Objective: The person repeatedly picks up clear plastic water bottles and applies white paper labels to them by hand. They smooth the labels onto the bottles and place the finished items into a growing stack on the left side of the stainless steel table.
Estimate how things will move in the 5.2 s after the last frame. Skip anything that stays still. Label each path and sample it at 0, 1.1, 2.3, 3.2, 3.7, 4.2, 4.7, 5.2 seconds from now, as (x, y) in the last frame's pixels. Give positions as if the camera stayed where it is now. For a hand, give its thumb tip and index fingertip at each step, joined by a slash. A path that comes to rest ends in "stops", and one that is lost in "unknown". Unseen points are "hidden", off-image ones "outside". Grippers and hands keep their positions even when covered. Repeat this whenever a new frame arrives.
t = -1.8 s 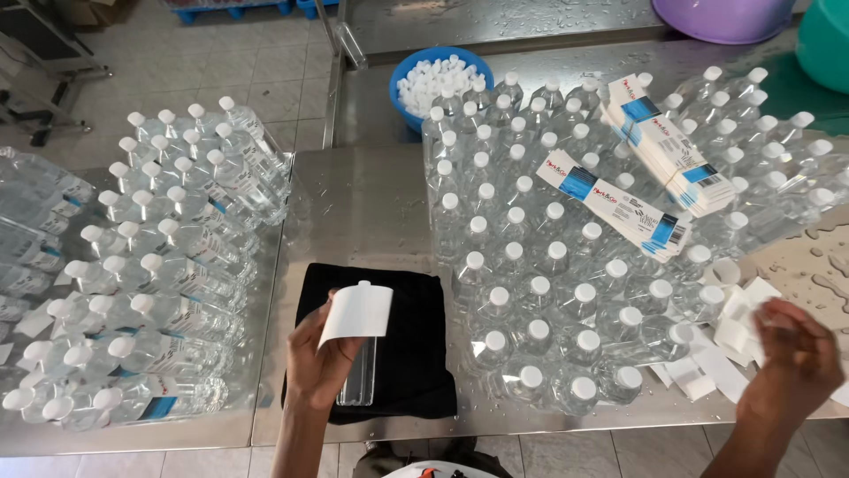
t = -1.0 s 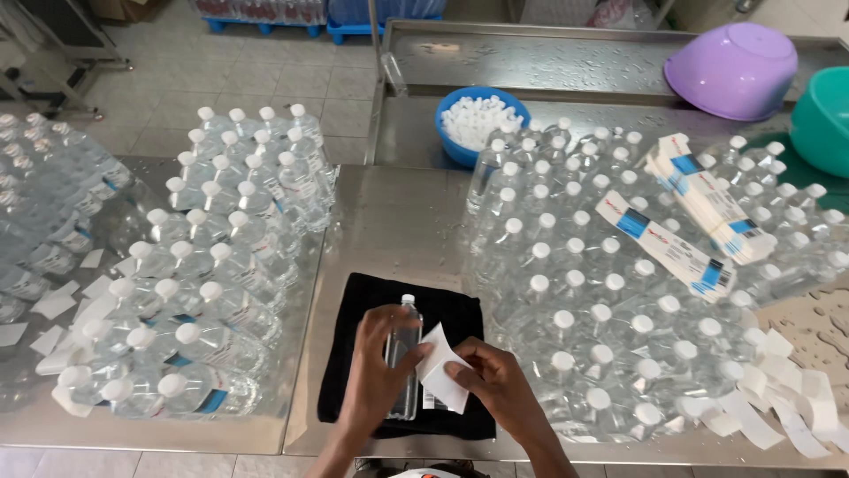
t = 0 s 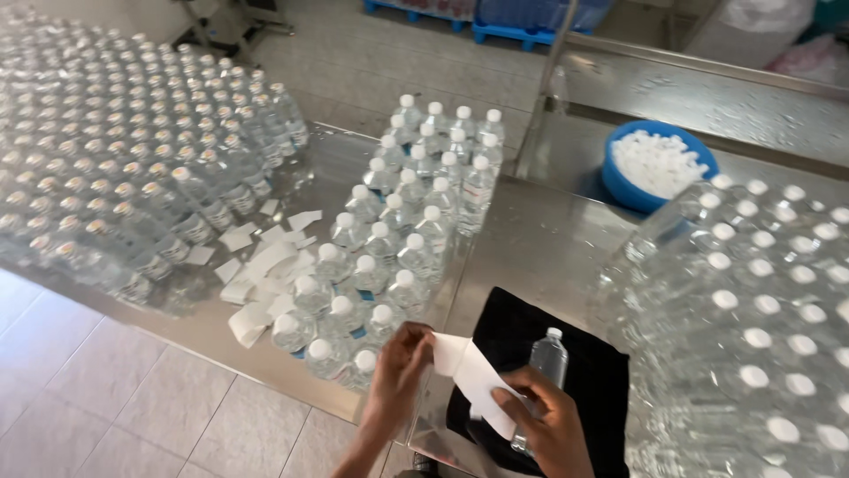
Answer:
clear plastic water bottle: (543, 378) (543, 378) (543, 378) (543, 378) (543, 378) (543, 378) (555, 388) (576, 371)
white and blue bottle label: (488, 389) (600, 341) (555, 396) (553, 368) (552, 368) (551, 370) (563, 364) (577, 375)
left hand: (434, 349)/(439, 353) (561, 392)/(581, 369) (527, 385)/(524, 388) (522, 355)/(521, 361) (523, 355)/(521, 360) (521, 353)/(521, 368) (535, 349)/(538, 372) (559, 361)/(563, 359)
right hand: (500, 401)/(501, 400) (636, 356)/(617, 338) (586, 413)/(577, 412) (587, 378)/(580, 385) (586, 380)/(579, 385) (579, 378)/(574, 384) (589, 370)/(583, 380) (613, 361)/(603, 364)

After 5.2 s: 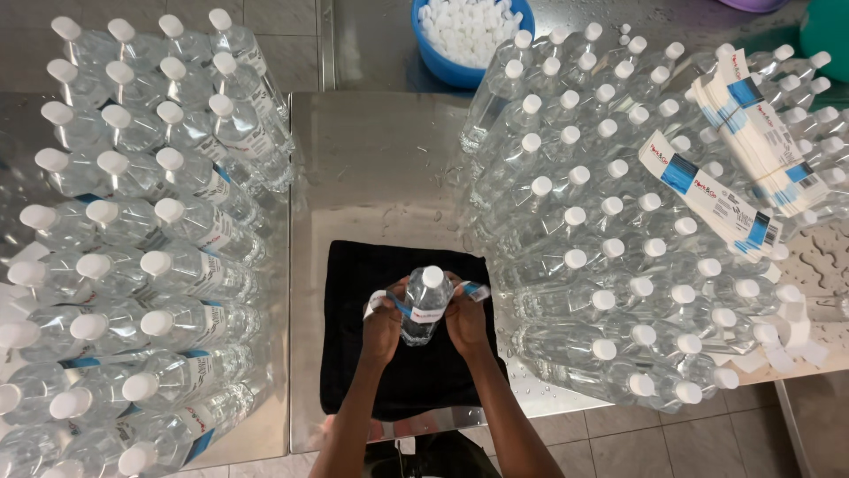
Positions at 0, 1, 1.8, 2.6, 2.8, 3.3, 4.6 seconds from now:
clear plastic water bottle: (424, 307) (428, 332) (428, 332) (428, 331) (427, 329) (430, 331) (426, 316)
white and blue bottle label: (426, 312) (424, 345) (411, 353) (400, 342) (396, 335) (422, 344) (420, 320)
left hand: (406, 303)/(408, 302) (432, 364)/(415, 313) (443, 366)/(397, 302) (462, 393)/(414, 359) (456, 386)/(405, 353) (413, 358)/(421, 316) (341, 372)/(348, 349)
right hand: (456, 282)/(448, 288) (460, 369)/(460, 329) (470, 307)/(417, 315) (450, 307)/(411, 323) (426, 321)/(411, 322) (419, 322)/(419, 321) (405, 353)/(423, 320)

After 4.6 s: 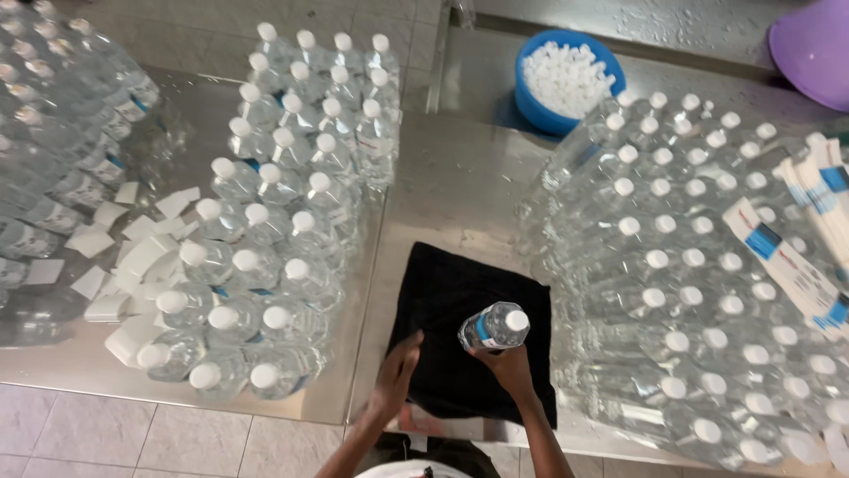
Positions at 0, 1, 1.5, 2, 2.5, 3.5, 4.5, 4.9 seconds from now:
clear plastic water bottle: (492, 329) (377, 180) stops
white and blue bottle label: (483, 332) (383, 182) stops
clear plastic water bottle: (588, 216) (588, 216) (588, 216) (588, 216) (600, 246) (500, 306) (481, 339) (481, 339)
white and blue bottle label: hidden hidden hidden (821, 270) (823, 263) (650, 355) (531, 349) (502, 354)
left hand: (419, 357)/(424, 340) (368, 322)/(384, 299) (576, 407)/(603, 364) (610, 274)/(591, 229) (616, 269)/(604, 223) (520, 290)/(503, 285) (496, 335)/(495, 328) (499, 365)/(497, 354)
right hand: (471, 357)/(490, 332) (386, 301)/(396, 274) (567, 360)/(523, 322) (770, 299)/(768, 280) (780, 274)/(779, 264) (658, 379)/(654, 360) (565, 363)/(580, 345) (507, 376)/(525, 350)

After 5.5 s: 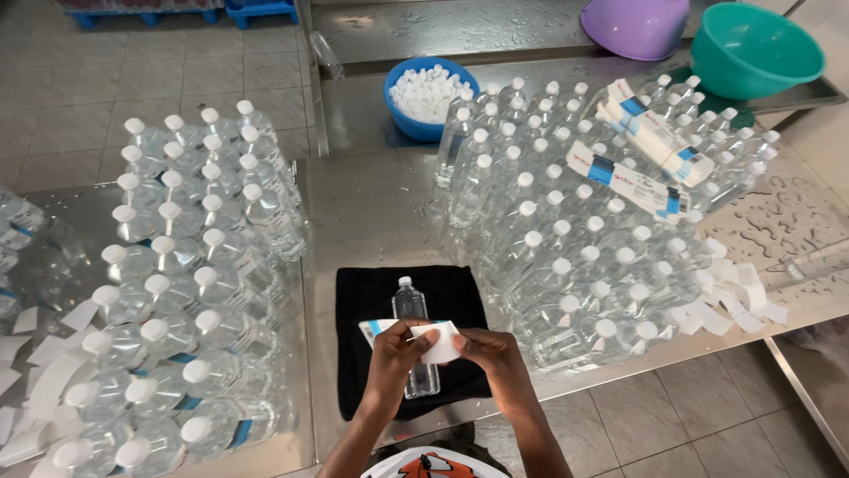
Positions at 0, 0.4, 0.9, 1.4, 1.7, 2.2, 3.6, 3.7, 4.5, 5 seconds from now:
white and blue bottle label: (411, 339) (489, 337) (496, 344) (547, 301) (574, 307) (520, 333) (401, 285) (408, 279) (401, 292) (427, 311)
white label backing paper: hidden (592, 324) (796, 299) (751, 258) hidden hidden hidden hidden hidden hidden
left hand: (436, 340)/(437, 336) (438, 344)/(436, 343) (463, 329)/(467, 330) (529, 309)/(503, 281) (551, 313)/(526, 290) (501, 345)/(502, 331) unknown
right hand: (456, 349)/(444, 344) (638, 323)/(630, 320) outside (757, 250)/(773, 239) (590, 324)/(581, 307) (508, 345)/(505, 342) (427, 280)/(423, 279) (435, 278)/(429, 278) (434, 348)/(417, 348) (445, 316)/(440, 324)

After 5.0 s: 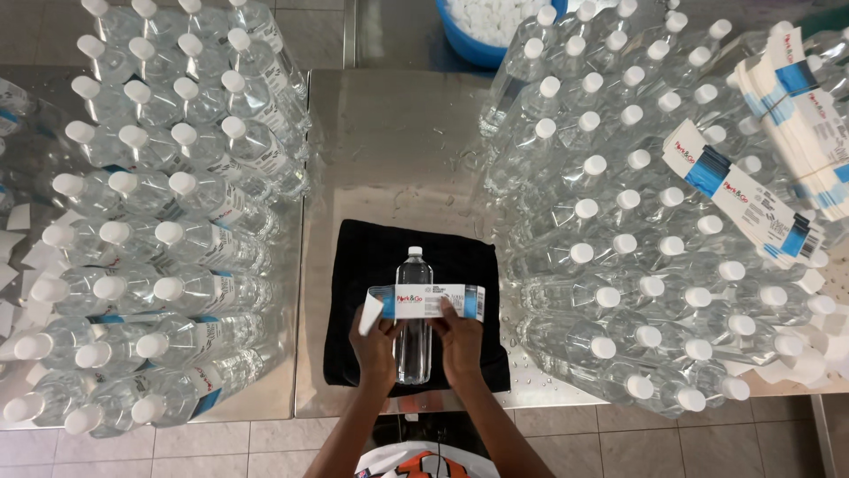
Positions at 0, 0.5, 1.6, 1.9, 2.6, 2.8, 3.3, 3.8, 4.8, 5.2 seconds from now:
clear plastic water bottle: (413, 320) (413, 320) (413, 320) (413, 320) (426, 298) (423, 303) (426, 312) stops
white and blue bottle label: (422, 303) (418, 288) (419, 286) (420, 284) (431, 301) (427, 310) (423, 325) (419, 326) (407, 341) (397, 341)
left hand: (382, 315)/(388, 307) (388, 292)/(385, 287) (386, 282)/(388, 293) (395, 281)/(391, 287) (401, 283)/(409, 279) (400, 297)/(410, 286) (438, 353)/(412, 290) (437, 341)/(421, 300) (434, 347)/(386, 310) (392, 363)/(424, 359)
right hand: (442, 309)/(435, 316) (448, 295)/(449, 291) (447, 288)/(447, 292) (439, 287)/(437, 296) (459, 277)/(447, 266) (454, 288)/(445, 278) (458, 316)/(470, 304) (456, 344)/(454, 304) (451, 289)/(409, 309) (450, 286)/(409, 307)

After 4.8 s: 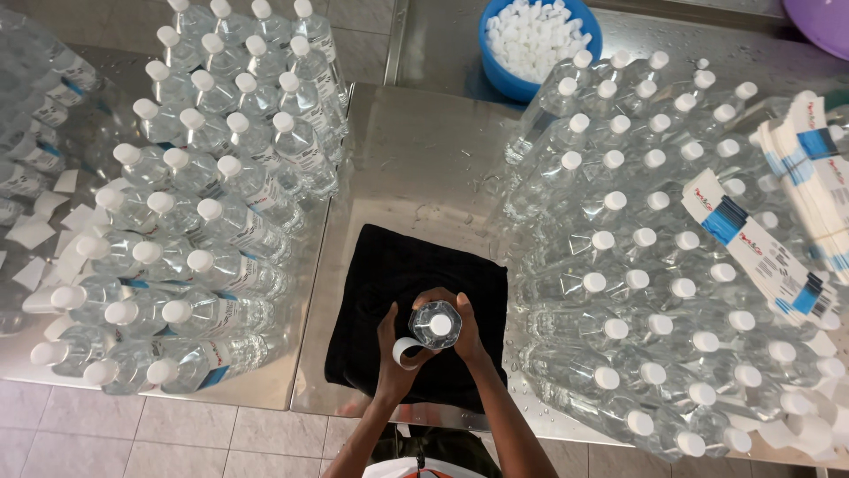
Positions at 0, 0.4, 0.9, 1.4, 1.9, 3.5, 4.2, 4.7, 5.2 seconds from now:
clear plastic water bottle: (434, 325) (434, 323) (436, 323) (439, 322) (440, 322) (306, 197) (306, 197) hidden hidden
white and blue bottle label: (413, 348) (403, 346) (416, 317) (432, 334) (434, 334) (313, 201) (313, 201) hidden hidden
left hand: (438, 357)/(396, 315) (398, 364)/(429, 365) (444, 362)/(407, 320) (415, 324)/(440, 304) (410, 304)/(446, 292) (291, 317)/(317, 291) (453, 338)/(483, 298) (545, 217)/(527, 173) (580, 202)/(550, 150)
right hand: (465, 300)/(421, 315) (462, 298)/(420, 314) (449, 305)/(420, 312) (448, 302)/(434, 319) (462, 299)/(441, 304) (285, 334)/(305, 291) (453, 400)/(451, 347) unknown

